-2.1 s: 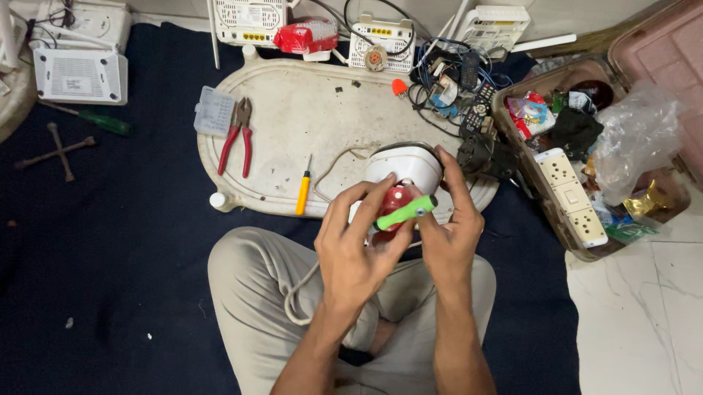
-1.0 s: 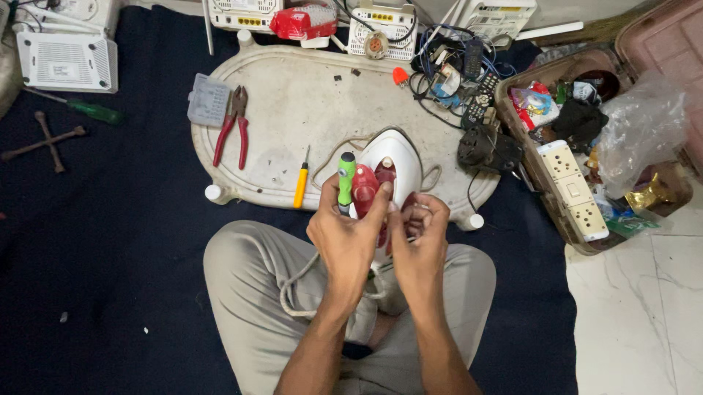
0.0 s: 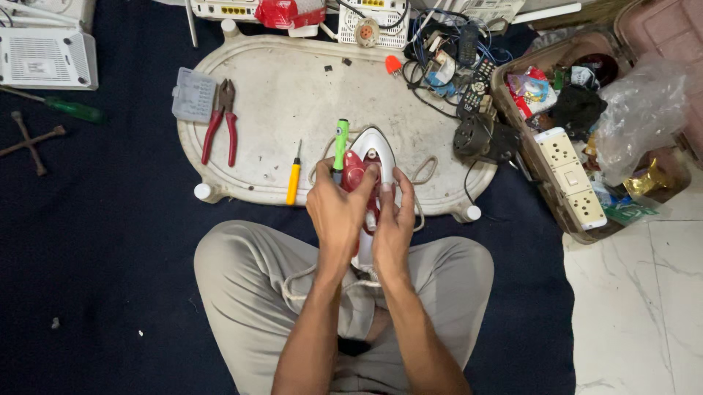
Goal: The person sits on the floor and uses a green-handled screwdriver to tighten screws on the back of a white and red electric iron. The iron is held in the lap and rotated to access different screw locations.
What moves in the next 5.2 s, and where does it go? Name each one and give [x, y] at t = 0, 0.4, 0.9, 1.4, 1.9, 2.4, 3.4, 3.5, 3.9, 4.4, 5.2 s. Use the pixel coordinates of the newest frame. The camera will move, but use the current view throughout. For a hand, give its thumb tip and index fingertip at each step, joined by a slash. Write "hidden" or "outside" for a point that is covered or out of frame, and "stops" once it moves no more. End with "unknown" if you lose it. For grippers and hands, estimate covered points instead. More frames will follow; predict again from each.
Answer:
white and red electric iron: [368, 195] [368, 201] [368, 205] [365, 211] [367, 213] [368, 213] [370, 213] [369, 213] [369, 215] [366, 214] [360, 216]
light green-handled screwdriver: [339, 156] [335, 157] [337, 160] [337, 166] [345, 169] [338, 136] [355, 188] [357, 191] [353, 181] [360, 182] [385, 174]
left hand: [374, 167]/[341, 169] [369, 169]/[341, 176] [371, 171]/[343, 173] [370, 179]/[342, 184] [360, 175]/[350, 180] [355, 154]/[349, 135] [370, 183]/[351, 171] [372, 184]/[356, 172] [369, 178]/[355, 175] [377, 183]/[360, 172] [389, 186]/[374, 176]
right hand: [388, 188]/[393, 169] [384, 189]/[392, 172] [383, 190]/[393, 175] [376, 187]/[393, 176] [379, 180]/[394, 166] [377, 184]/[389, 171] [377, 180]/[396, 175] [376, 180]/[395, 174] [374, 181]/[395, 176] [374, 183]/[393, 175] [377, 198]/[392, 185]

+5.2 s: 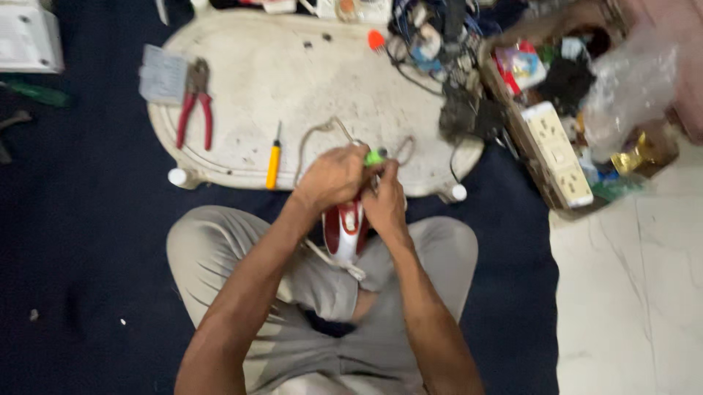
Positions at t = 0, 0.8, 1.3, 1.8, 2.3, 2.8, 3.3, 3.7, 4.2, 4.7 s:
light green-handled screwdriver: [370, 159] [328, 129] [311, 126] [310, 130] [332, 172] [335, 185] [341, 195] [348, 197] hidden hidden
left hand: [375, 171]/[359, 161] [347, 143]/[325, 130] [328, 133]/[315, 128] [329, 136]/[320, 138] [345, 172]/[338, 163] [343, 180]/[341, 167] [345, 186]/[333, 169] [356, 197]/[344, 178] [347, 192]/[339, 191] [349, 184]/[341, 187]
right hand: [365, 184]/[380, 171] [358, 181]/[351, 174] [331, 206]/[347, 176] [332, 203]/[347, 176] [336, 205]/[346, 175] [335, 207]/[349, 176] [340, 202]/[348, 176] [336, 203]/[346, 176] [329, 205]/[340, 176] [329, 203]/[345, 171]

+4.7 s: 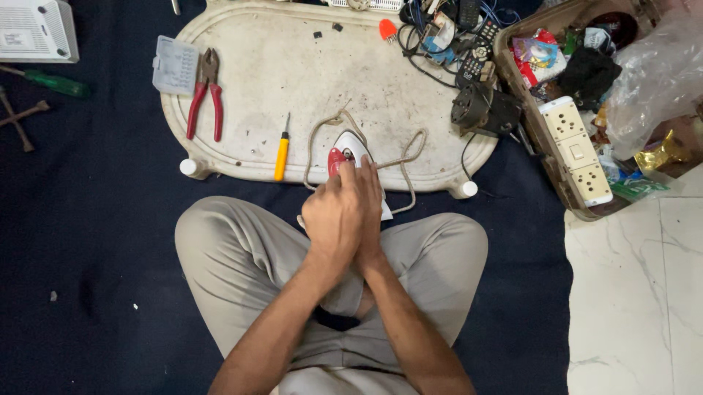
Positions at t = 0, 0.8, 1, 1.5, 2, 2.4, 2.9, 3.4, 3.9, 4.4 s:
left hand: [355, 177]/[347, 179] [353, 188]/[344, 182] [350, 193]/[341, 181] [354, 192]/[346, 182] [352, 185]/[340, 166] [352, 176]/[343, 169] [358, 179]/[349, 173] [357, 180]/[348, 168] [353, 166]/[344, 160] [352, 173]/[343, 167]
right hand: [335, 195]/[352, 163] [329, 195]/[343, 165] [331, 194]/[343, 167] [332, 192]/[342, 168] [330, 186]/[344, 162] [330, 185]/[344, 161] [326, 185]/[338, 169] [332, 183]/[347, 171] [335, 181]/[350, 157] [337, 181]/[350, 158]

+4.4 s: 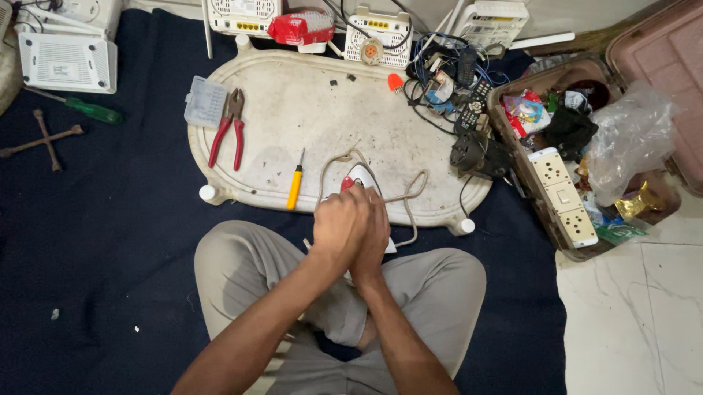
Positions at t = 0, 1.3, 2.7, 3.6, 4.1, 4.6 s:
left hand: [359, 206]/[352, 200] [370, 195]/[355, 177] [345, 203]/[338, 196] [348, 204]/[339, 195] [348, 209]/[340, 201] [343, 208]/[334, 203]

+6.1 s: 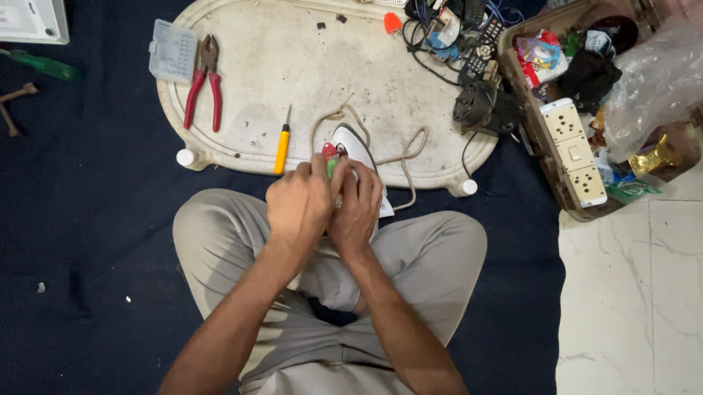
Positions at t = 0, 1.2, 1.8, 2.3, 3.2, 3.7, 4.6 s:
white and red electric iron: [347, 184] [346, 184] [345, 185] [345, 185] [348, 192] [353, 193] [349, 198]
light green-handled screwdriver: [332, 167] [322, 164] [308, 157] [313, 169] [318, 166] [325, 157] [313, 169]
left hand: [341, 168]/[319, 170] [334, 151]/[314, 168] [305, 136]/[288, 153] [297, 156]/[313, 178] [315, 171]/[316, 163] [350, 153]/[332, 147] [335, 171]/[330, 163]
right hand: [332, 185]/[344, 162] [326, 186]/[344, 159] [325, 186]/[342, 161] [329, 183]/[354, 155] [340, 188]/[346, 165] [340, 198]/[367, 170] [354, 166]/[361, 144]

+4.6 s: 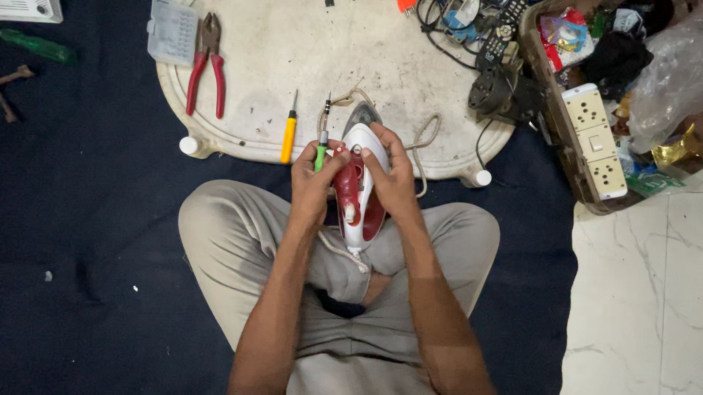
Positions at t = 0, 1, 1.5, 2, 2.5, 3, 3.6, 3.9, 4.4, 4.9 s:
light green-handled screwdriver: [321, 155] [327, 162] [345, 163] [346, 183] [347, 202] [352, 180] [345, 177] [341, 175] hidden hidden
left hand: [344, 157]/[339, 149] [349, 166]/[348, 155] [347, 170]/[341, 139] [361, 207]/[354, 176] [358, 205]/[345, 176] [367, 191]/[349, 166] [369, 181]/[347, 180] [368, 186]/[347, 170] [358, 187]/[353, 187] [339, 187]/[344, 162]

